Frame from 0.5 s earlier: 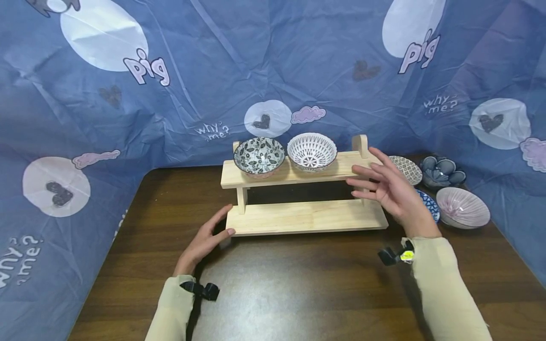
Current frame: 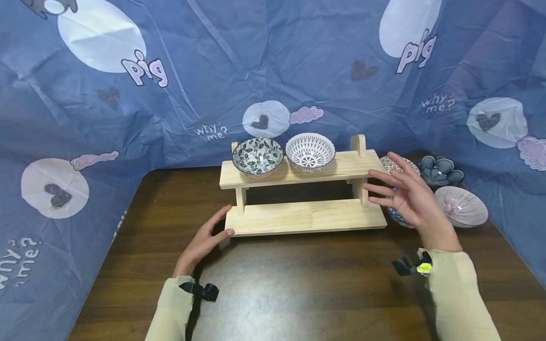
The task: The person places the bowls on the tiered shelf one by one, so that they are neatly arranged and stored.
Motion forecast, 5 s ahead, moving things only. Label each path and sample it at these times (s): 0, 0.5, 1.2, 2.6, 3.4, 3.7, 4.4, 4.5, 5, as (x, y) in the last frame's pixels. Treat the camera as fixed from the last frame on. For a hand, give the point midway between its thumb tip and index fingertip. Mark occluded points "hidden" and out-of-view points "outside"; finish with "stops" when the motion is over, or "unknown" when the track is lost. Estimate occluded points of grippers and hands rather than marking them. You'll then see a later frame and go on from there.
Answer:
right hand: (381, 161) (404, 170) (442, 184) (493, 213) unknown

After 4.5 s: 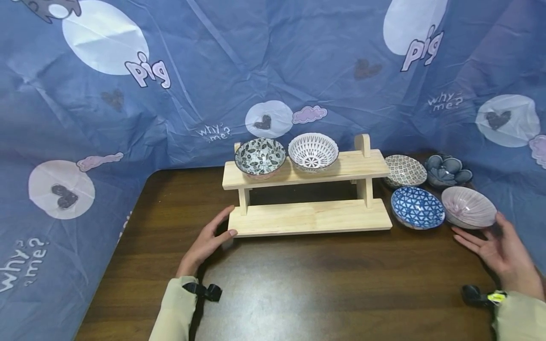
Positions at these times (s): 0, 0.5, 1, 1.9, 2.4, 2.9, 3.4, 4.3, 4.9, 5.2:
pink striped bowl: (468, 207) (468, 207) (469, 207) (471, 208) (476, 208) (481, 201) (479, 195) (461, 183) (443, 177) (432, 173)
right hand: (474, 208) (470, 203) (472, 203) (477, 208) (484, 207) (490, 201) (489, 195) (472, 182) (452, 174) (442, 169)

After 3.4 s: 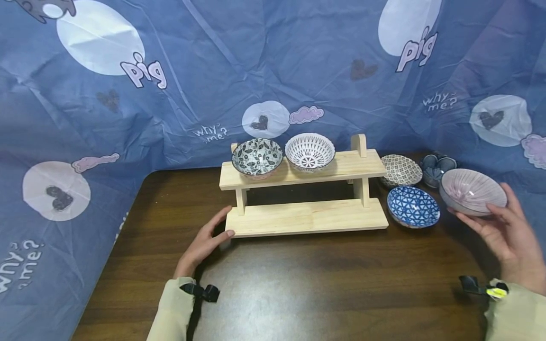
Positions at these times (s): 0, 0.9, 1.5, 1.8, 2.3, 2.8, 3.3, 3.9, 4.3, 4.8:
pink striped bowl: (473, 193) (455, 182) (437, 176) (426, 172) (411, 166) (399, 161) (384, 158) (370, 156) (366, 156) (365, 154)
right hand: (483, 193) (466, 181) (447, 173) (437, 169) (422, 163) (408, 158) (393, 153) (379, 150) (375, 150) (375, 149)

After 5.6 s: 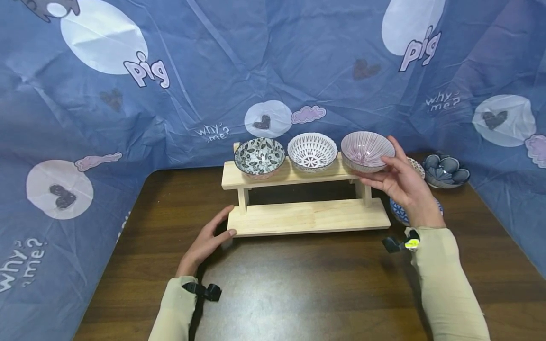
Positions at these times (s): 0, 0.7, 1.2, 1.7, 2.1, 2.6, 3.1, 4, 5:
right hand: (378, 147) (381, 149) (388, 153) (401, 158) (415, 164) (427, 173) (438, 184) (460, 207) (444, 216)

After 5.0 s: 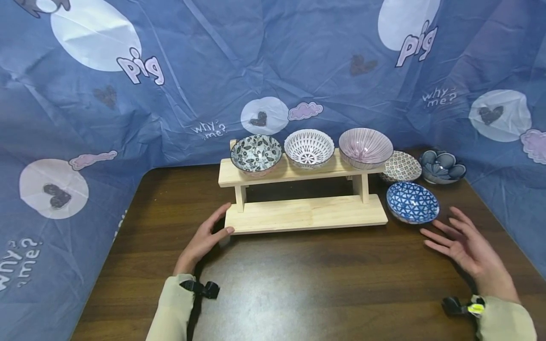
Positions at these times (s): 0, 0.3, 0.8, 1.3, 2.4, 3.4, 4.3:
blue bowl with white triangle pattern: (413, 203) (413, 203) (412, 203) (412, 202) (416, 202) (423, 197) (403, 200)
right hand: (440, 212) (433, 208) (423, 201) (419, 198) (424, 200) (432, 195) (413, 196)

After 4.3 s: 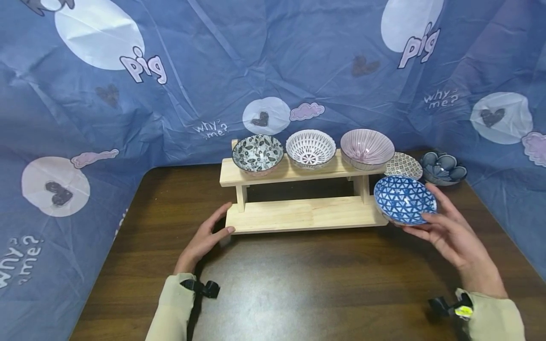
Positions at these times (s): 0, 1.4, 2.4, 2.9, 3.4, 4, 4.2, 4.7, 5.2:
blue bowl with white triangle pattern: (405, 201) (357, 201) (320, 204) (306, 206) (290, 206) (278, 210) (275, 209) (270, 209) (266, 207)
right hand: (414, 197) (367, 194) (331, 196) (318, 197) (304, 198) (292, 201) (288, 201) (283, 201) (280, 200)

